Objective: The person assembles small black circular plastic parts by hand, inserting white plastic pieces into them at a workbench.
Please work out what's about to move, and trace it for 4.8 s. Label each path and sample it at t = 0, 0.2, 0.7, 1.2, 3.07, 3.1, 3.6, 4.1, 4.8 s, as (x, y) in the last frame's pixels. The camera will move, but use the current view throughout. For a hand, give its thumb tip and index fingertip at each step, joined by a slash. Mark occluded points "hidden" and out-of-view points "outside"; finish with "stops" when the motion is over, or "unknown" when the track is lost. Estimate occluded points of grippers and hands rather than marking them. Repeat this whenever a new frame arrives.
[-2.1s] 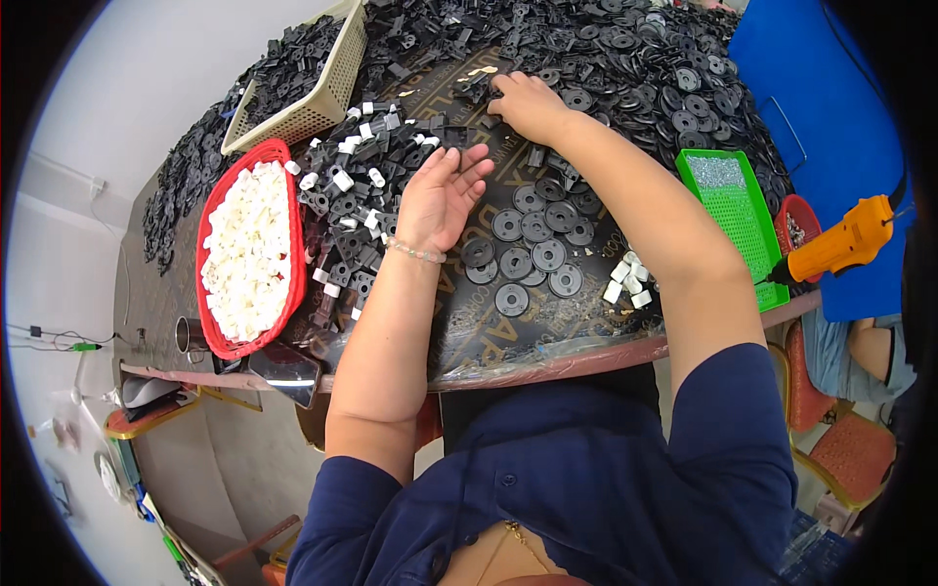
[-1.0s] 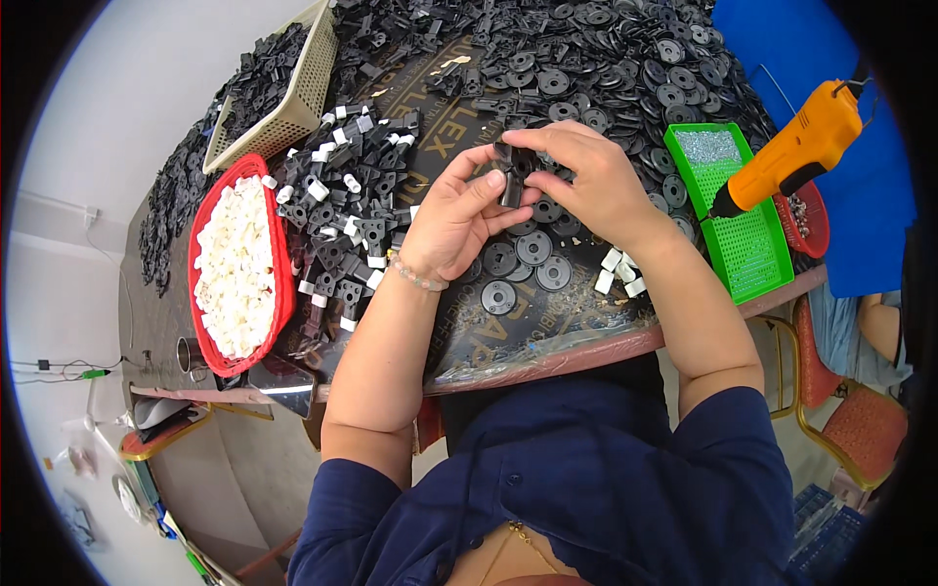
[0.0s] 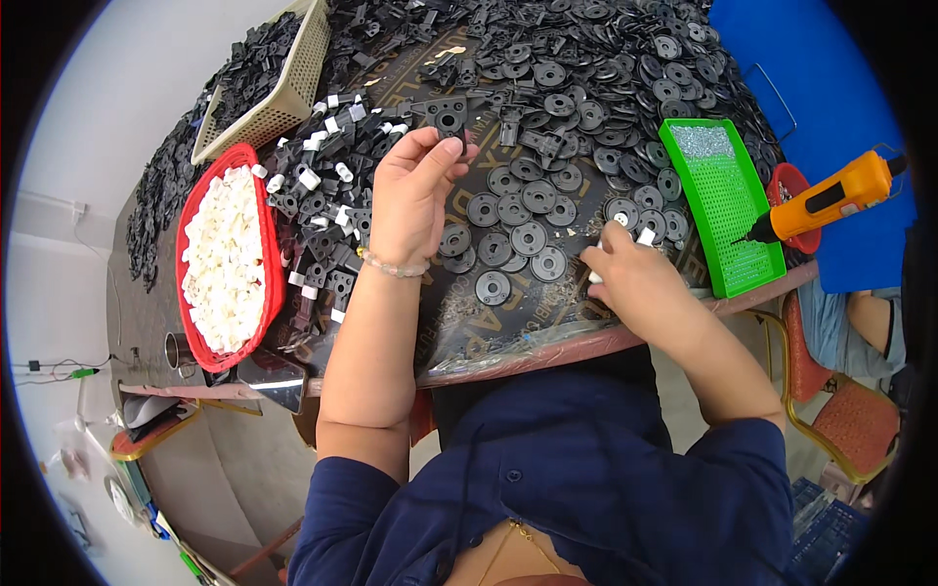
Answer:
black plastic bracket: (446, 120) (446, 124) (424, 127) (436, 129) hidden hidden hidden hidden hidden
small white plastic piece: (596, 275) (576, 223) (484, 136) (503, 137) hidden hidden hidden hidden hidden
black plastic bracket: hidden hidden hidden hidden hidden hidden (467, 75) (490, 151) (501, 166)
left hand: (451, 144)/(449, 133) (454, 143)/(437, 115) (438, 135)/(419, 103) (452, 141)/(427, 110) (392, 141)/(420, 137) (392, 143)/(418, 140) (445, 135)/(427, 117) (493, 160)/(483, 133) (488, 169)/(494, 146)
right hand: (600, 300)/(597, 267) (596, 241)/(594, 226) (483, 128)/(471, 115) (505, 140)/(495, 122) (347, 102)/(347, 77) (372, 81)/(368, 61) (473, 85)/(469, 62) (510, 149)/(503, 135) (537, 175)/(515, 136)

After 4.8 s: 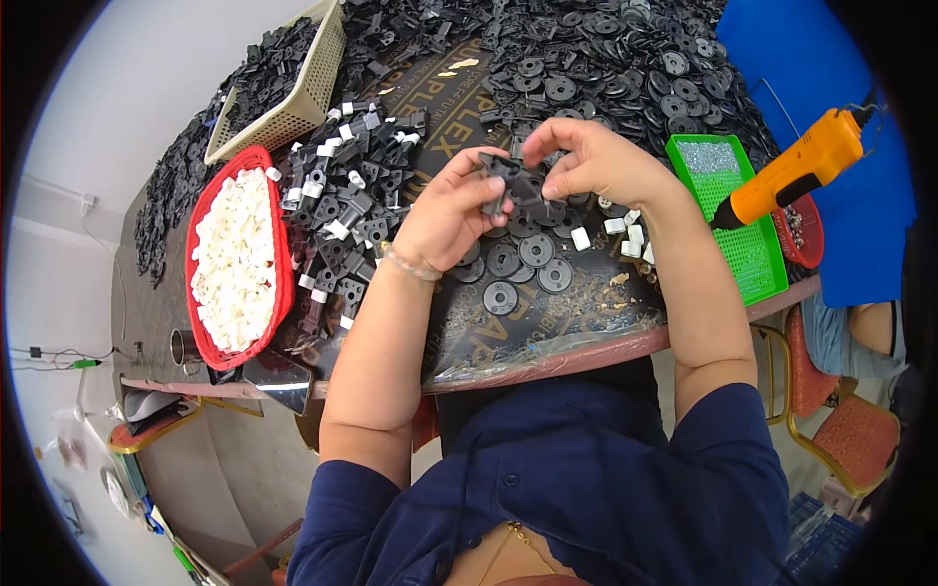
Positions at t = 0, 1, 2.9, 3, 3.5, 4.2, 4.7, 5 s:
black plastic bracket: (511, 179) (474, 149) (477, 138) (472, 140) (476, 154) (493, 156) (318, 170) hidden
small white plastic piece: (580, 237) (580, 237) (579, 233) (567, 216) (529, 176) (522, 186) (321, 198) hidden
left hand: (500, 181)/(506, 159) (461, 149)/(467, 131) (482, 165)/(478, 150) (478, 165)/(470, 136) (498, 172)/(472, 140) (505, 177)/(488, 141) (401, 150)/(448, 139) (407, 149)/(441, 145)
right hand: (547, 188)/(527, 149) (496, 127)/(507, 110) (576, 240)/(579, 217) (563, 232)/(565, 209) (528, 186)/(518, 165) (517, 193)/(514, 147) (326, 225)/(314, 150) (436, 84)/(435, 78)

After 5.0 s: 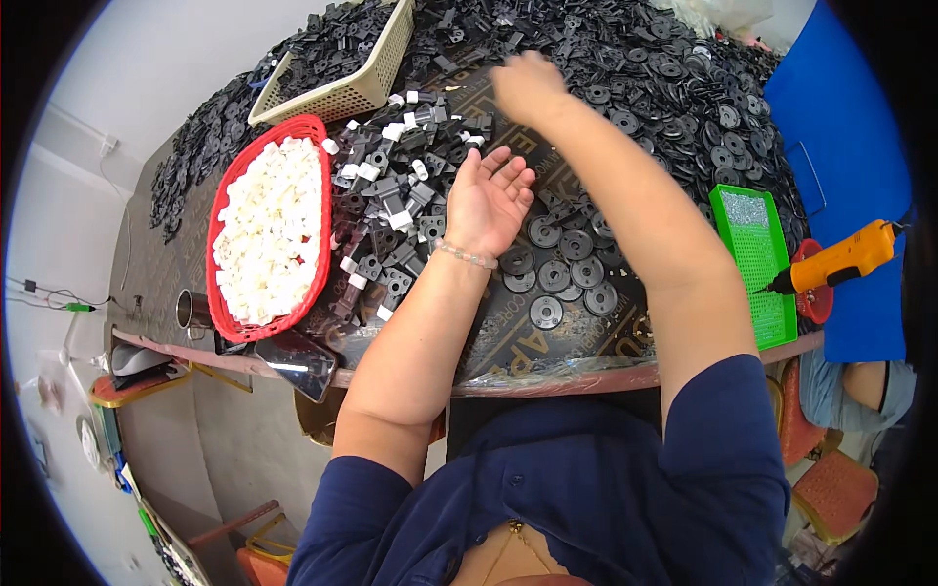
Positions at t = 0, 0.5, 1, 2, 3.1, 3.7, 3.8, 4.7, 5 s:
black plastic bracket: hidden (591, 120) (558, 177) (570, 176) (568, 163) (528, 158) (532, 159) (532, 160) (545, 159)
small white plastic piece: hidden hidden hidden hidden (660, 259) (629, 210) (624, 184) (575, 183) (565, 187)
left hand: (472, 150)/(505, 153) (536, 204)/(561, 175) (561, 201)/(547, 165) (557, 184)/(555, 165) (554, 182)/(552, 169) (542, 171)/(525, 136) (548, 174)/(529, 136) (554, 172)/(533, 145) (545, 169)/(561, 157)
right hand: (505, 92)/(503, 85) (601, 127)/(605, 117) (582, 194)/(587, 184) (574, 214)/(584, 148) (626, 223)/(641, 197) (636, 213)/(624, 200) (624, 197)/(610, 181) (574, 190)/(581, 144) (537, 211)/(541, 128)

